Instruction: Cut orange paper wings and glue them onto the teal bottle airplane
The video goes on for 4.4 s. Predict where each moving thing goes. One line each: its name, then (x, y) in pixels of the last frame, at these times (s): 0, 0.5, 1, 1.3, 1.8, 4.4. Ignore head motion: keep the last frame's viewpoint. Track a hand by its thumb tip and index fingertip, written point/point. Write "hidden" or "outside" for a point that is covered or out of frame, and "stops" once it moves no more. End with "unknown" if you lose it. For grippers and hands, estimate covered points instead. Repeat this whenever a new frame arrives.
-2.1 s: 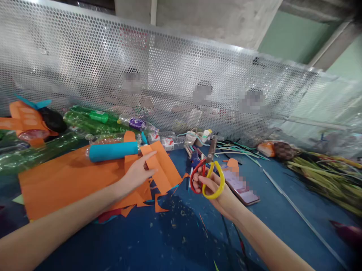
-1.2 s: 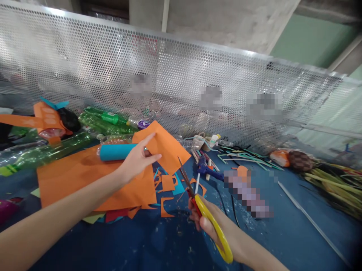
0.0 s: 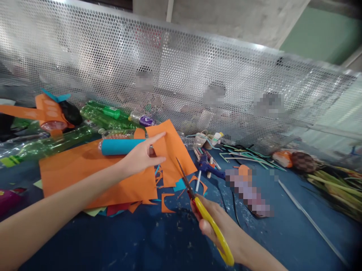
orange paper piece: (172, 153) (171, 153) (172, 153) (171, 153) (170, 152) (179, 163)
left hand: (166, 158)/(166, 133) (165, 160)/(166, 133) (164, 158)/(164, 133) (165, 159)/(165, 133) (165, 156)/(165, 132) (175, 171)/(173, 139)
right hand: (200, 221)/(198, 220) (200, 223)/(200, 222) (199, 224)/(200, 222) (199, 223)/(200, 222) (198, 221)/(200, 221) (204, 228)/(197, 224)

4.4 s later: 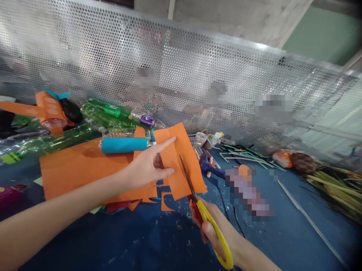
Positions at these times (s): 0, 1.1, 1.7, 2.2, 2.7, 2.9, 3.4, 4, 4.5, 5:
orange paper piece: (180, 162) (179, 161) (179, 161) (181, 163) (184, 173) stops
left hand: (175, 170)/(174, 137) (174, 170)/(172, 137) (173, 168)/(171, 135) (174, 171)/(173, 138) (178, 182)/(179, 146) (180, 183)/(178, 146) (180, 184)/(177, 145) (180, 183)/(175, 143) (180, 183)/(174, 142) (174, 160)/(173, 134)

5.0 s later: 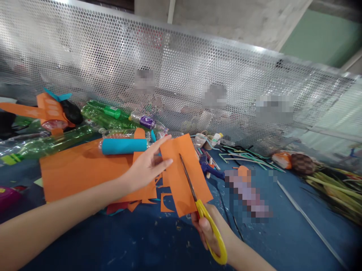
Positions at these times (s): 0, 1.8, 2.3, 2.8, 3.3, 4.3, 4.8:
orange paper piece: (185, 175) (186, 188) (185, 188) (185, 189) (184, 194) (182, 192) (181, 193)
left hand: (173, 161)/(172, 136) (176, 172)/(179, 146) (176, 172)/(179, 145) (176, 173)/(177, 145) (179, 181)/(179, 151) (178, 179)/(179, 151) (177, 177)/(181, 161)
right hand: (199, 221)/(198, 228) (197, 222)/(182, 219) unknown

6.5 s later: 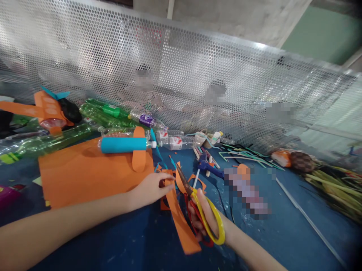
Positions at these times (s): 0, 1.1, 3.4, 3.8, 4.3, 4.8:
scissors with yellow and red handles: (196, 203) (202, 194) (199, 188) (197, 190) (184, 164) (189, 163)
orange paper strip: (182, 184) (190, 220) stops
cream marker pen: hidden hidden (224, 145) (200, 181) (186, 160) (190, 160)
left hand: (174, 186)/(176, 181) (178, 206)/(184, 213) (177, 262)/(187, 236) (178, 259)/(188, 236) stops
right hand: (193, 185)/(193, 214) (199, 191)/(204, 193) (211, 150)/(213, 147) (198, 192)/(204, 191) (182, 167)/(187, 172) (188, 167)/(192, 164)

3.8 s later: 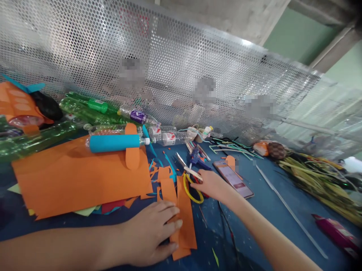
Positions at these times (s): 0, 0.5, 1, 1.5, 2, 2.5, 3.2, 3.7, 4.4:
scissors with yellow and red handles: (192, 183) (178, 159) (182, 158) (186, 159) stops
orange paper piece: (171, 211) (171, 211) (171, 211) (171, 211) (171, 211) (171, 211) (174, 229) (174, 207) (172, 151)
cream marker pen: (193, 174) (179, 155) (183, 155) (182, 177) (192, 187) (188, 209) (201, 183) (195, 186) (192, 190)
left hand: (177, 248)/(185, 226) (176, 246)/(184, 226) (176, 246)/(186, 226) (177, 246)/(185, 224) (173, 224)/(176, 204) (174, 211)/(175, 205) (179, 238)/(177, 214) (179, 206)/(176, 199) (173, 174)/(173, 170)
right hand: (192, 185)/(197, 183) (176, 163)/(181, 166) (181, 162)/(185, 159) (189, 179)/(186, 174) (194, 182)/(191, 184) (183, 210)/(188, 209) (198, 182)/(192, 183) (188, 200)/(190, 193) (187, 208)/(188, 200)

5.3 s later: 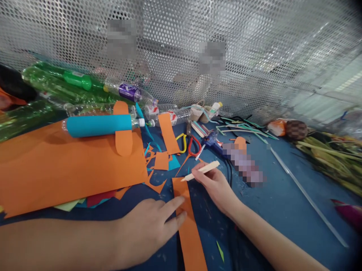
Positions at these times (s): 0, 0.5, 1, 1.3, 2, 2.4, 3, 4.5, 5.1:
cream marker pen: (201, 171) (203, 186) (200, 186) (199, 187) (200, 186) (203, 185) (208, 184) (200, 190) (199, 191)
left hand: (161, 228)/(184, 214) (163, 231)/(187, 214) (175, 230)/(189, 213) (174, 230)/(188, 213) (175, 229)/(190, 212) (173, 230)/(189, 213) (171, 231)/(189, 214) (174, 231)/(185, 213) (175, 230)/(185, 212)
right hand: (193, 169)/(195, 173) (190, 180)/(195, 183) (185, 180)/(193, 186) (184, 181)/(192, 187) (185, 180)/(193, 187) (188, 177)/(198, 185) (195, 177)/(204, 184) (184, 184)/(193, 189) (184, 187)/(192, 191)

